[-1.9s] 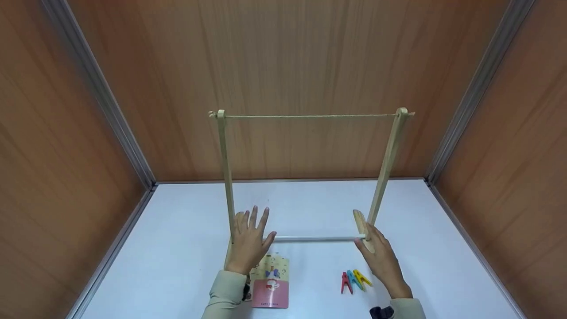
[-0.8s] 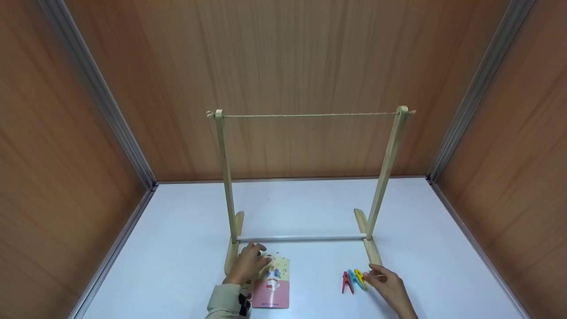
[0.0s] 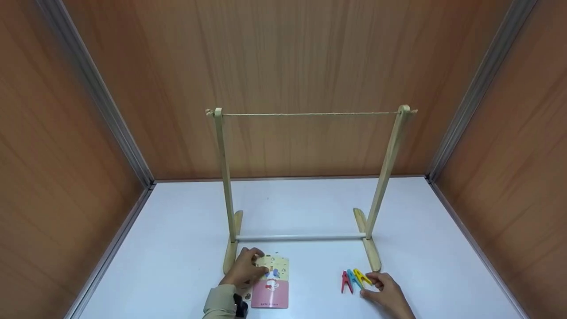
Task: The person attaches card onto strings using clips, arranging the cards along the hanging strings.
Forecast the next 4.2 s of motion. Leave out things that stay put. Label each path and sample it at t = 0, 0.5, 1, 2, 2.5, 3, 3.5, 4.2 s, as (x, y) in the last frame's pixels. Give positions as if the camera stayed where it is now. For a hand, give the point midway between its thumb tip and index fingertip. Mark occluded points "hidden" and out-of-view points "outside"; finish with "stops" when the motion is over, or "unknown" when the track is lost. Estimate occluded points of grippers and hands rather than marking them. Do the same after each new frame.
right hand: (359, 284) (359, 284) (359, 284) (361, 282) (364, 278) (365, 275) (368, 272) (368, 269)

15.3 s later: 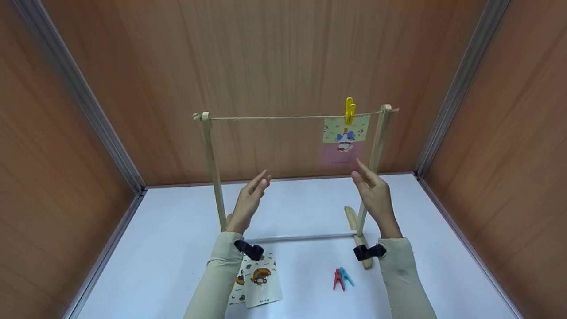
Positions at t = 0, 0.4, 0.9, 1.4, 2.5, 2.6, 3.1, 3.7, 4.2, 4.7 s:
left hand: (262, 176) (255, 191) (251, 212) (253, 233) (249, 253) (250, 254) (252, 260) (253, 264) stops
right hand: (351, 166) (351, 185) (349, 210) (348, 230) (347, 267) (347, 270) (347, 280) (341, 282) stops

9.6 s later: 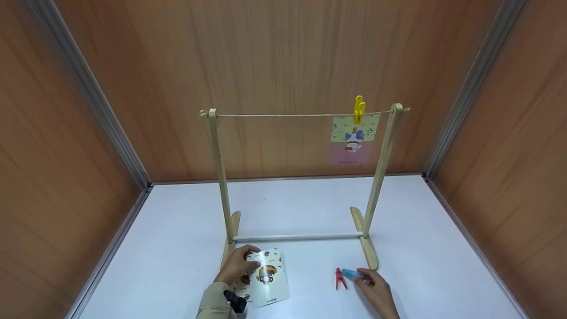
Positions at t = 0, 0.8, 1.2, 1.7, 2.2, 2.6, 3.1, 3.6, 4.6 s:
white card with brown cartoon: (268, 277) (270, 275) (270, 276) (275, 272) (281, 260) (284, 251) (287, 239) (290, 227) (295, 207)
blue clothespin: (353, 275) (353, 275) (353, 274) (353, 271) (353, 264) (352, 259) (350, 248) (346, 237) (340, 206)
left hand: (256, 258) (256, 251) (258, 252) (262, 250) (265, 239) (268, 232) (270, 221) (273, 210) (277, 191)
right hand: (352, 274) (353, 272) (352, 269) (353, 265) (352, 258) (350, 254) (348, 243) (345, 231) (339, 202)

